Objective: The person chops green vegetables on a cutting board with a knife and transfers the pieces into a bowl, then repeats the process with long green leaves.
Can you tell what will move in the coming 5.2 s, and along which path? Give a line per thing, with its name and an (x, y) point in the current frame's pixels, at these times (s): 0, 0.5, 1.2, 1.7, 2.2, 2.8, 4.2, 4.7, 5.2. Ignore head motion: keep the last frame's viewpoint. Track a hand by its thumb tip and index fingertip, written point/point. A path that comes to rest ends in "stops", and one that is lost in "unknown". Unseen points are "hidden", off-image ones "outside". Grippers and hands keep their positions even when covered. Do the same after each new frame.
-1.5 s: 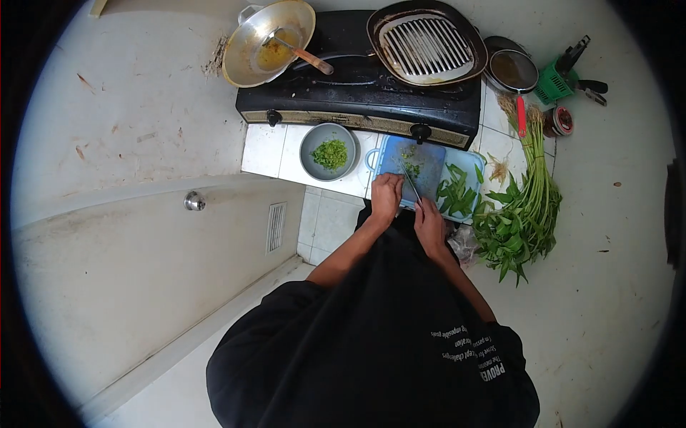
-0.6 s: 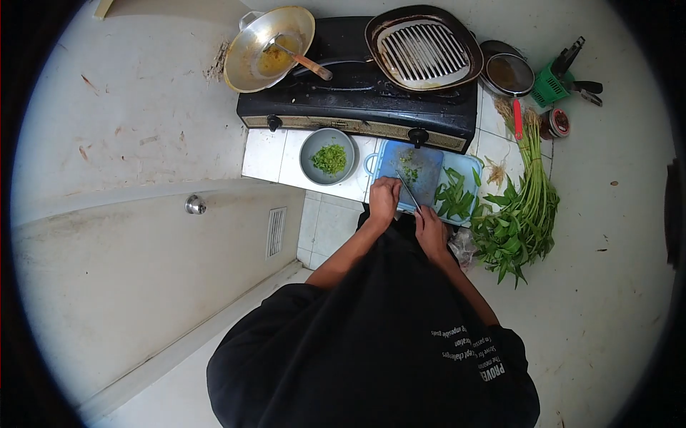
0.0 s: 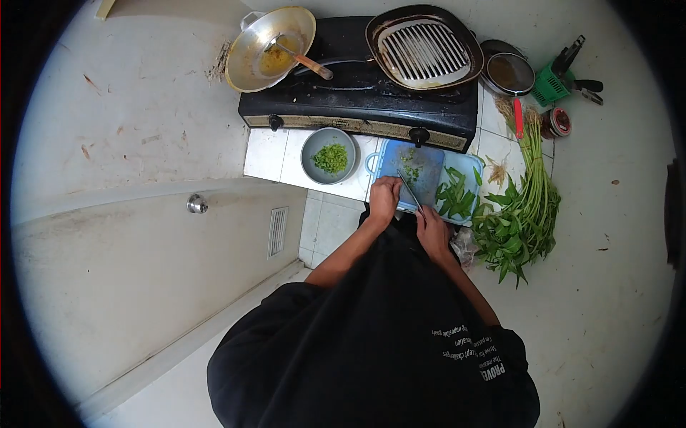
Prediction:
left hand: (398, 181)/(398, 179) (399, 183)/(399, 181) (399, 181)/(398, 180) (398, 189)/(398, 184) (397, 197)/(398, 180) stops

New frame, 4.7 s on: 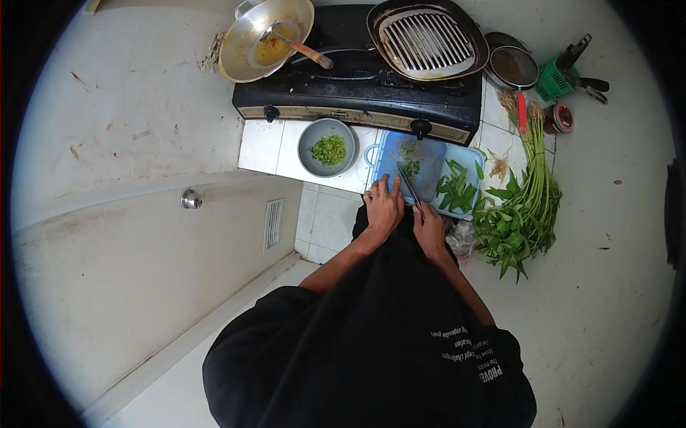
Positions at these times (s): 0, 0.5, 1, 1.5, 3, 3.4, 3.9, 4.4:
black-handled kitchen knife: (413, 192) (410, 193) (411, 195) (411, 196) (421, 196) (427, 158) (464, 183) (489, 202)
small bunch of finely cut greens: (412, 168) (412, 168) (412, 168) (412, 168) (412, 168) (412, 149) stops
left hand: (398, 193)/(397, 174) (399, 195)/(397, 175) (398, 197)/(396, 175) (398, 197)/(397, 175) (390, 163)/(391, 159) (385, 164)/(386, 159) (424, 177)/(424, 172) (442, 184)/(442, 174)
right hand: (416, 206)/(419, 203) (414, 205)/(417, 201) (414, 207)/(416, 203) (413, 208)/(414, 203) (432, 206)/(433, 203) (435, 167)/(437, 161) (470, 196)/(471, 192) (489, 214)/(492, 208)

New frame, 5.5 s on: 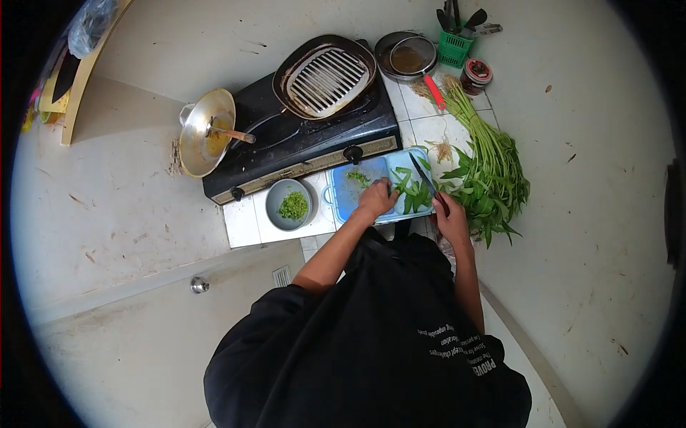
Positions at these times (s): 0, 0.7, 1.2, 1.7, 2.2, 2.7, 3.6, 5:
black-handled kitchen knife: (431, 185) (436, 188) (435, 189) (430, 184) (427, 183) (430, 187) (393, 208) (446, 189)
small stack of long green leaves: (404, 187) (417, 191) (417, 190) (362, 173) (379, 196) (374, 200) (372, 199) hidden
left hand: (394, 193)/(387, 182) (419, 194)/(413, 189) (420, 191)/(415, 188) (366, 186)/(363, 181) (374, 198)/(367, 194) (361, 206)/(354, 204) (358, 200)/(352, 201) (409, 168)/(406, 168)
right hand: (435, 198)/(437, 190) (440, 202)/(443, 194) (438, 202)/(441, 194) (436, 198)/(438, 190) (432, 196)/(434, 188) (434, 201)/(437, 194) (400, 219)/(402, 217) (444, 203)/(446, 199)

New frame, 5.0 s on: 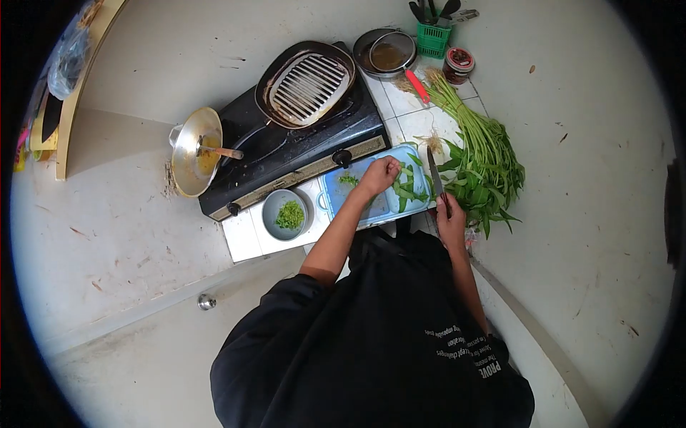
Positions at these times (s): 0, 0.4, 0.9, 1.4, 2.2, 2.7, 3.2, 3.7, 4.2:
single green leaf piece: (402, 167) (361, 188) (361, 193) (364, 194) hidden hidden hidden hidden hidden
left hand: (399, 166)/(396, 166) (357, 195)/(352, 196) (361, 188)/(360, 187) (367, 197)/(362, 192) (371, 196)/(364, 190) (406, 184)/(401, 179) (415, 177)/(414, 176) (421, 191)/(419, 189) (406, 165)/(405, 167)

